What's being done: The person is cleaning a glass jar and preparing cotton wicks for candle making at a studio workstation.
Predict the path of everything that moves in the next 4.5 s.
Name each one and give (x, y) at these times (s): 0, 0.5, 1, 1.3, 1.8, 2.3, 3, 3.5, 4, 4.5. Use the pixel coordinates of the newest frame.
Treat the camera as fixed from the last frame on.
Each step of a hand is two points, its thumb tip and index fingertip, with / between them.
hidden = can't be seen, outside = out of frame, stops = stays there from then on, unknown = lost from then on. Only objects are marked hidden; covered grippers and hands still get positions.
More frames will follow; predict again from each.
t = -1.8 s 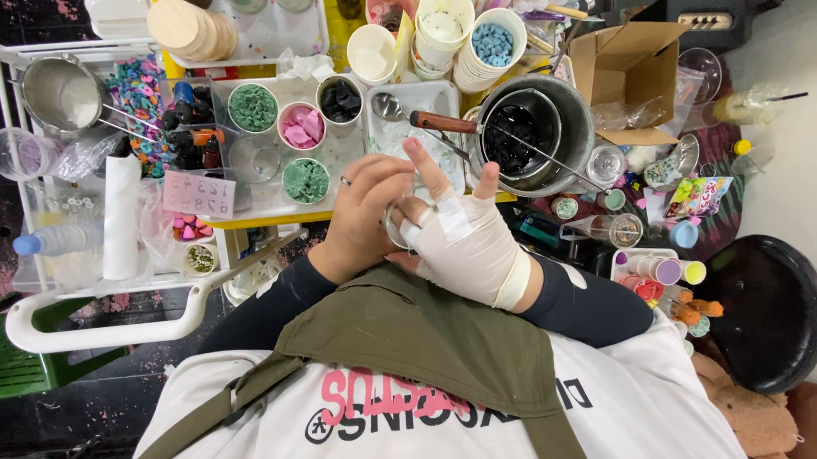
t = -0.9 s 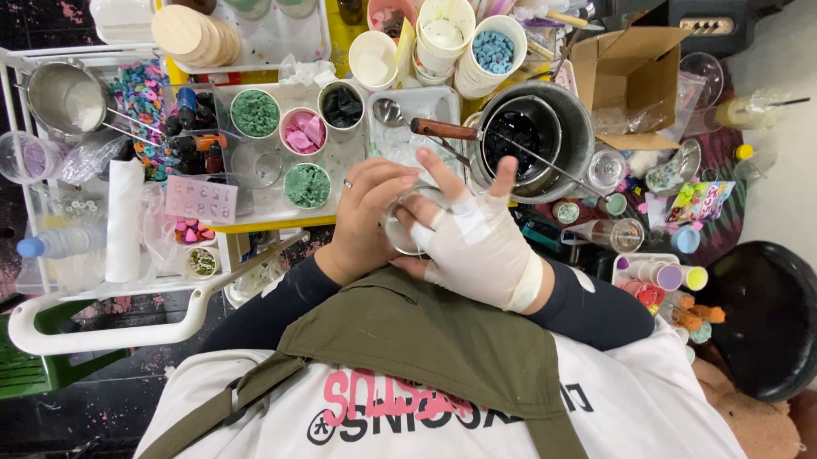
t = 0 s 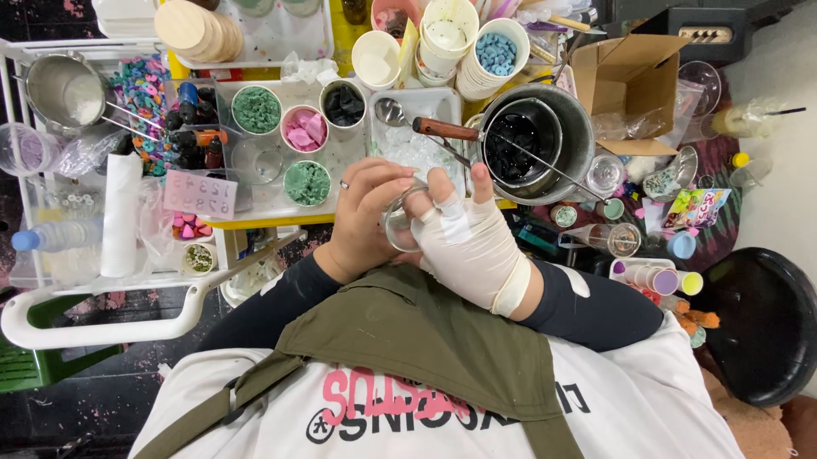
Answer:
left hand: (423, 215)/(407, 183) (420, 207)/(410, 179) (419, 208)/(417, 180) (415, 202)/(413, 178) (417, 204)/(408, 173) (420, 203)/(401, 177) (419, 208)/(406, 183) (421, 208)/(406, 189) stops
right hand: (408, 251)/(410, 221) (401, 262)/(404, 222) (379, 258)/(399, 221) (377, 256)/(393, 212) (383, 253)/(399, 222) (390, 259)/(405, 206) (393, 255)/(402, 226) (401, 266)/(406, 227) (387, 272)/(408, 215) (386, 276)/(402, 213)

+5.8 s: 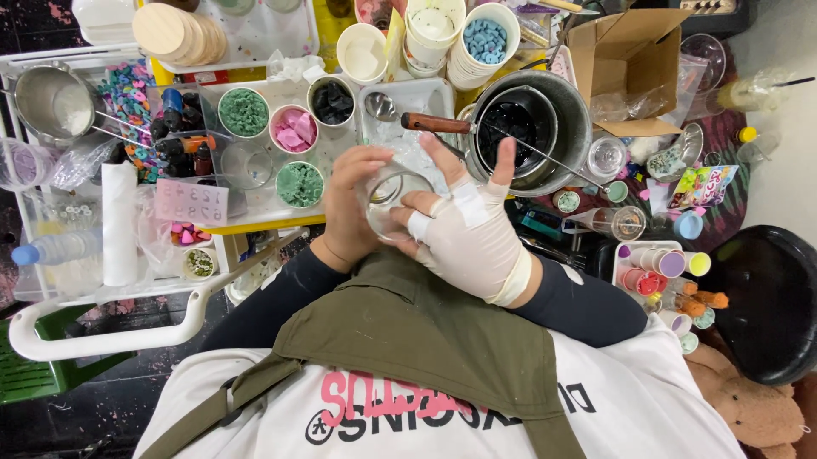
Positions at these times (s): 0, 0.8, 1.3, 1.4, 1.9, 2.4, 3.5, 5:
clear glass jar: (393, 199) (394, 219) (398, 219) (398, 218) (392, 211) stops
left hand: (410, 205)/(372, 168) (418, 222)/(384, 191) (412, 219)/(384, 194) (416, 220)/(386, 192) (411, 212)/(379, 181) (409, 202)/(381, 176) (407, 202)/(379, 175) (401, 198)/(383, 180)
right hand: (394, 237)/(401, 217) (411, 236)/(378, 215) (409, 234)/(385, 217) (414, 240)/(379, 220) (396, 235)/(388, 217) (389, 231)/(385, 210) (382, 257)/(388, 222) (383, 249)/(386, 225)

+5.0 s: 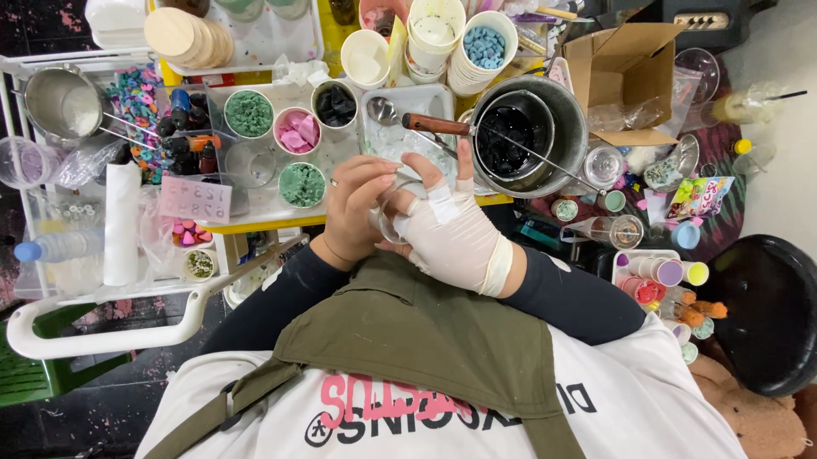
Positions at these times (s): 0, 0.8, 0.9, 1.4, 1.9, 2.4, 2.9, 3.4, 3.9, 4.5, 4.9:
clear glass jar: (394, 208) (394, 196) (395, 195) (384, 193) (272, 204) (267, 221) (269, 209) (266, 213) (256, 209) (265, 202) (330, 202)
left hand: (404, 196)/(387, 177) (395, 194)/(386, 164) (395, 193)/(386, 165) (397, 187)/(369, 160) (321, 190)/(234, 178) (310, 209)/(227, 198) (313, 204)/(233, 182) (308, 209)/(230, 186) (297, 204)/(218, 179) (306, 205)/(235, 172) (356, 211)/(318, 170)
right hand: (385, 246)/(388, 222) (365, 255)/(367, 197) (366, 254)/(370, 195) (390, 257)/(386, 209) (379, 231)/(366, 189) (321, 124)/(323, 110) (359, 116)/(365, 105) (340, 104)/(355, 100) (339, 99)/(347, 96) (327, 99)/(330, 90) (386, 176)/(393, 170)

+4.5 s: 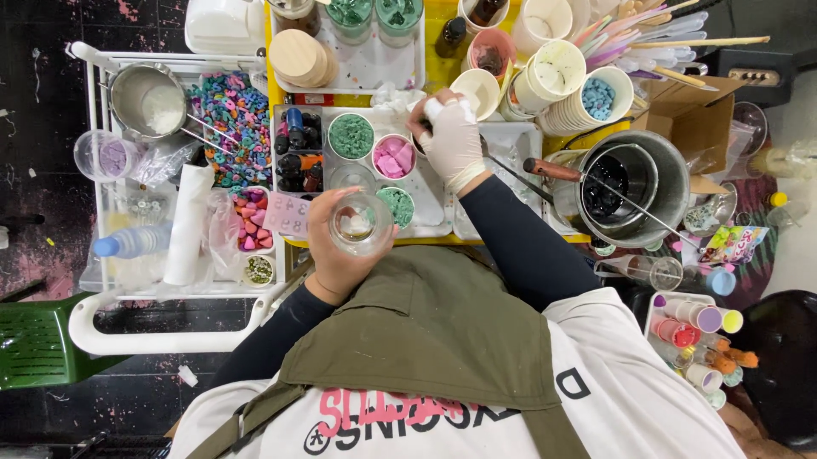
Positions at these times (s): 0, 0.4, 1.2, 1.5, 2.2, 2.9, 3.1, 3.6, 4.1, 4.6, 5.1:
clear glass jar: (360, 223) (427, 230) (447, 185) (439, 178) (488, 215) (431, 174) (427, 170) (444, 177) stops
left hand: (393, 228)/(344, 194) (445, 240)/(430, 202) (469, 209)/(458, 159) (459, 197)/(438, 149) (512, 228)/(471, 183) (453, 187)/(433, 143) (447, 188)/(427, 143) (448, 208)/(438, 188) (222, 223)/(202, 219) (157, 274)/(130, 277) (138, 270)/(112, 261)
right hand: (412, 126)/(417, 119) (466, 207)/(475, 202) (544, 240)/(541, 236) (544, 247)/(541, 244) (577, 239)/(507, 210) (594, 267)/(588, 278) (607, 266)/(584, 279) (578, 219)/(542, 260) (455, 211)/(447, 227) (426, 215)/(422, 228) (413, 223)/(409, 234)

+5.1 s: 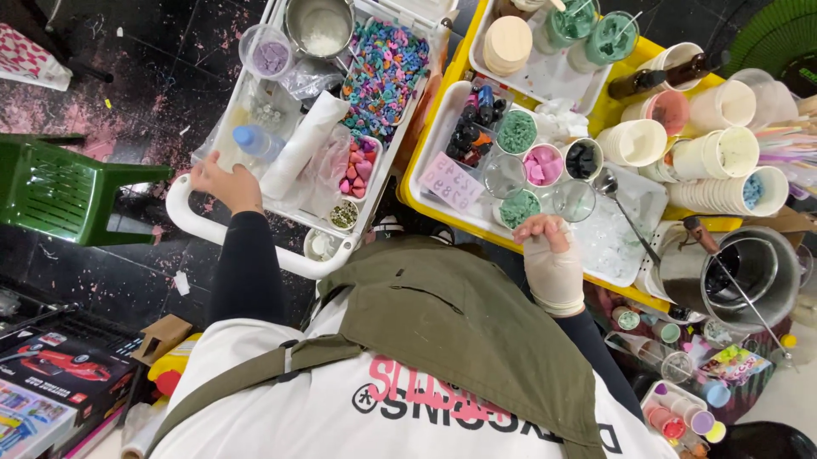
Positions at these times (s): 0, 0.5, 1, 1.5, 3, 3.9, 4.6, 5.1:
clear plastic bag of cotton wicks: (248, 131) (236, 127) (294, 79) (517, 205) (546, 177) (561, 190) (559, 226) (557, 225)
left hand: (232, 168)/(213, 151) (221, 157)/(201, 134) (226, 107)/(241, 94) (511, 171)/(514, 147) (503, 145)/(497, 122) (516, 162)/(497, 136) (528, 187)/(525, 160) (534, 214)/(538, 167)
right hand: (551, 225)/(540, 234) (551, 220)/(540, 229) (560, 211)/(549, 213) (545, 228)/(545, 214) (638, 225)/(638, 205) (667, 244)/(663, 246) (627, 235)/(651, 181) (587, 234)/(602, 216)

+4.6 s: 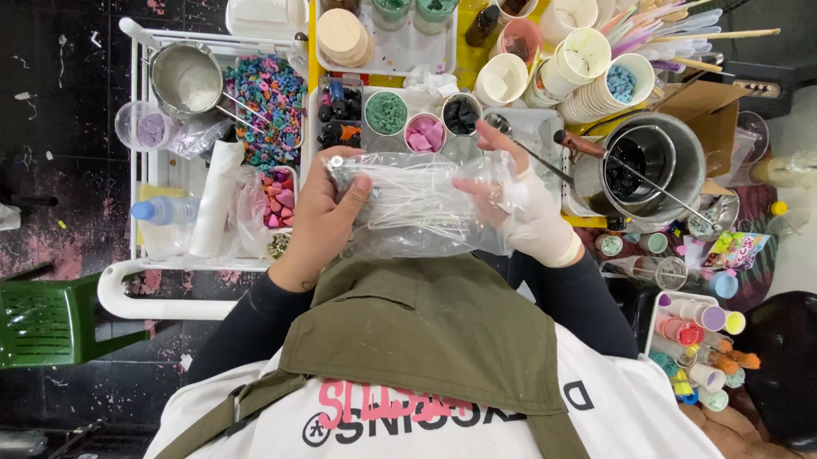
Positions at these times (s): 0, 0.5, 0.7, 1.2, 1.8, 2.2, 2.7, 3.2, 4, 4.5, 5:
clear plastic bag of cotton wicks: (419, 203) (415, 202) (418, 198) (417, 186) (421, 187) (426, 186) (428, 174) (418, 165) (117, 140) (186, 190) (169, 187)
single white cotton wick: hidden hidden hidden hidden hidden hidden (596, 149) (491, 172) (449, 174) (437, 191) (462, 198)
left hand: (364, 179)/(357, 153) (382, 202)/(370, 156) (382, 198)/(369, 154) (356, 179)/(339, 142) (365, 183)/(352, 147) (357, 178)/(350, 148) (342, 175)/(335, 146) (342, 193)/(328, 168) (139, 154)/(108, 151) (186, 189)/(198, 187) (251, 159)/(242, 150)
right hand: (473, 192)/(480, 132) (444, 202)/(445, 182) (451, 191)/(456, 177) (494, 190)/(497, 166) (483, 186)/(498, 138) (501, 171)/(508, 173) (671, 143)/(641, 141) (470, 189)/(478, 166) (449, 179)/(437, 165) (441, 189)/(429, 192) (500, 189)/(481, 193)

